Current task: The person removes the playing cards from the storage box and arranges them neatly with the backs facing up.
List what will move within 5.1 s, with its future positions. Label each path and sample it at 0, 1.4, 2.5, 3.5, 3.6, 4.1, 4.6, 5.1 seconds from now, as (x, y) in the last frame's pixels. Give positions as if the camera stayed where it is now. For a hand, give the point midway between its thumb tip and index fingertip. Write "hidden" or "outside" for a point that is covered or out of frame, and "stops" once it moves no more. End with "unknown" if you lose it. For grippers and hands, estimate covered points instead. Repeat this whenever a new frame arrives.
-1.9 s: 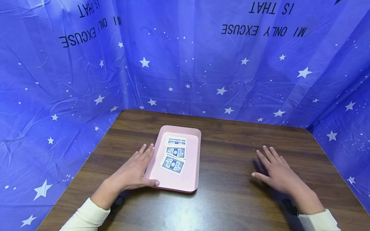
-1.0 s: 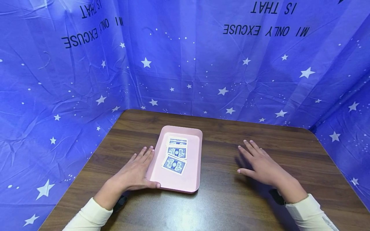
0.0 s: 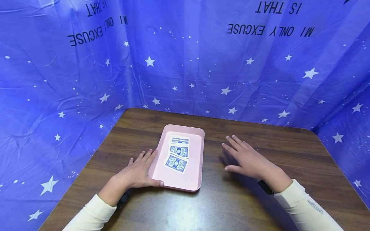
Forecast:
right hand: (224, 157) (195, 158) (179, 160) (173, 164) (173, 164) (174, 166) stops

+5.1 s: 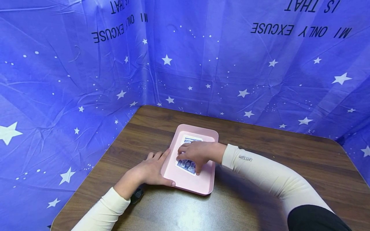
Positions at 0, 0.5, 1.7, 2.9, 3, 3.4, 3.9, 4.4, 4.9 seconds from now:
blue-backed playing card: (187, 166) (187, 166) (190, 164) (201, 156) (202, 156) (203, 154) (206, 151) (216, 148) (226, 144)
right hand: (186, 169) (186, 169) (188, 168) (200, 158) (201, 157) (201, 155) (205, 152) (214, 149) (224, 145)

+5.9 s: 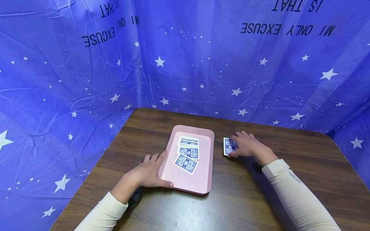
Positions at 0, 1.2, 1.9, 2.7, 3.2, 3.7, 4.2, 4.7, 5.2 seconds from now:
right hand: (229, 147) (227, 149) (227, 148) (224, 145) (217, 142) (207, 143) (199, 147) (193, 151) (187, 159)

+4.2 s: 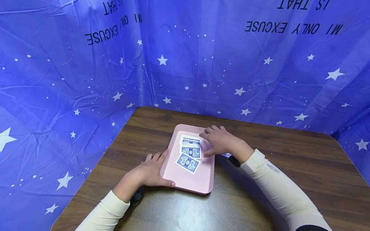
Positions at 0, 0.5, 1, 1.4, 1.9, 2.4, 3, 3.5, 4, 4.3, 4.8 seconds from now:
right hand: (202, 147) (195, 151) (189, 158) (187, 164) (186, 168) (186, 168) (186, 167) (187, 166) (188, 166) (189, 165) (191, 162)

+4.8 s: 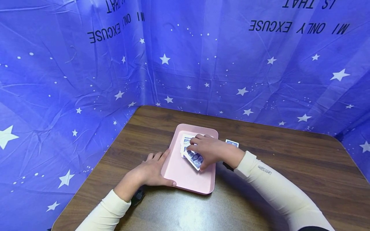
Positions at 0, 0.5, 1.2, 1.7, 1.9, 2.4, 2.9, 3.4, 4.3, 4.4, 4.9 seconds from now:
blue-backed playing card: (194, 159) (200, 155) (217, 151) (232, 150) (238, 149) (246, 151) stops
right hand: (193, 162) (198, 157) (215, 153) (230, 150) (236, 150) (244, 153) stops

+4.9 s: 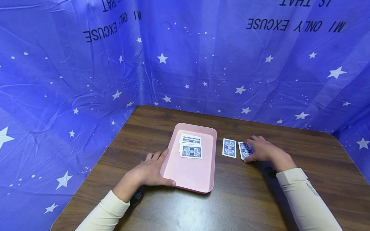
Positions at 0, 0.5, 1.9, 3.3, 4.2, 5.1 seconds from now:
right hand: (244, 152) (245, 152) (244, 153) (229, 142) (204, 144) (191, 152)

